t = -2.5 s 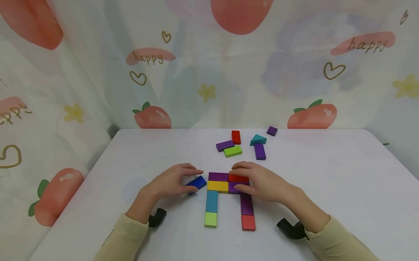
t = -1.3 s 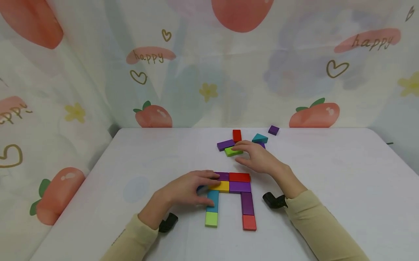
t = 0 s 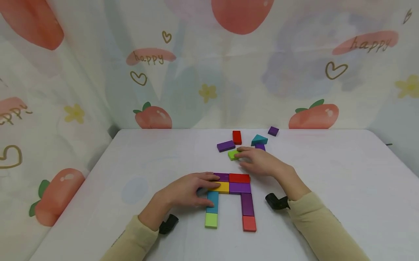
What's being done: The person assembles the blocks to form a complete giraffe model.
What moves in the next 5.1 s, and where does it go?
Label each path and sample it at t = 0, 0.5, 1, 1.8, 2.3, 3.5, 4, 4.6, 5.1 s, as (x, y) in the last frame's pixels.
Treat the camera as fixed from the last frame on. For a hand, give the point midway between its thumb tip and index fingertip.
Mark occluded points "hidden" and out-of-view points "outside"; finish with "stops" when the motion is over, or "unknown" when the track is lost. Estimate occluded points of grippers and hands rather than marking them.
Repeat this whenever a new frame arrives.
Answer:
lime green rectangular block: (234, 154) (242, 160) (251, 161) (258, 177) (257, 179) stops
purple rectangular block: (261, 147) (261, 147) (261, 147) (261, 147) (261, 147) (264, 151) (262, 158) (261, 162) (260, 163)
right hand: (244, 161) (246, 164) (253, 165) (262, 178) (262, 182) (266, 154) (266, 157) (265, 163) (263, 165)

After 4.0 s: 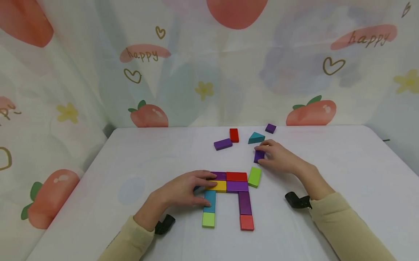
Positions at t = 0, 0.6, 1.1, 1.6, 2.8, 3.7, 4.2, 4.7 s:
purple rectangular block: (223, 144) (223, 144) (223, 144) (223, 144) (223, 144) (221, 150) (236, 146) (257, 145)
right hand: (264, 155) (262, 161) (260, 163) (262, 164) (232, 143) (225, 155) (240, 148) (261, 146)

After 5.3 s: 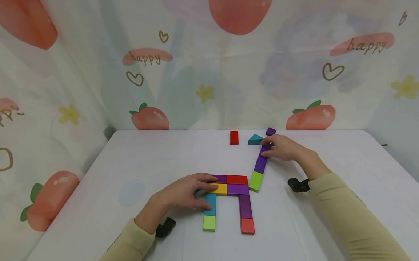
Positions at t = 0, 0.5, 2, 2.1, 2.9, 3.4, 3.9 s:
red rectangular block: (234, 138) (234, 138) (234, 138) (233, 137) (236, 133) (269, 129) (270, 136)
right hand: (268, 150) (268, 151) (240, 134) (239, 135) (244, 133) (275, 130) (276, 137)

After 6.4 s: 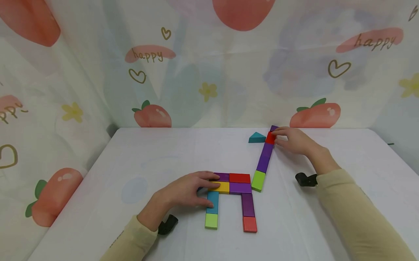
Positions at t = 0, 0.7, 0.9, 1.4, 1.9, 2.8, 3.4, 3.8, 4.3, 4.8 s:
teal triangular block: (257, 137) (257, 137) (257, 137) (256, 138) (254, 133) (286, 134) stops
left hand: (225, 195) (225, 195) (225, 194) (225, 195) (225, 195) (225, 195) (224, 195) (225, 195) (217, 183) (210, 183)
right hand: (280, 138) (279, 135) (279, 135) (265, 136) (262, 133) (294, 132) (292, 132) (292, 129) (267, 152) (247, 185)

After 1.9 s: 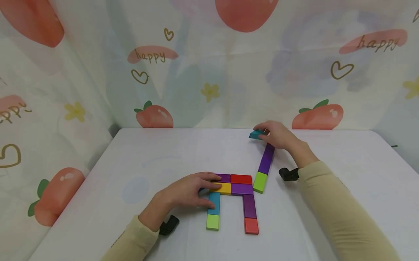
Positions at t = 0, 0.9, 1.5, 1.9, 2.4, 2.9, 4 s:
teal triangular block: (256, 134) (288, 135) stops
left hand: (226, 196) (226, 196) (226, 196) (227, 196) (219, 184) (211, 184) (213, 184)
right hand: (264, 134) (296, 134) (294, 133) (294, 130) (269, 153) (249, 187) unknown

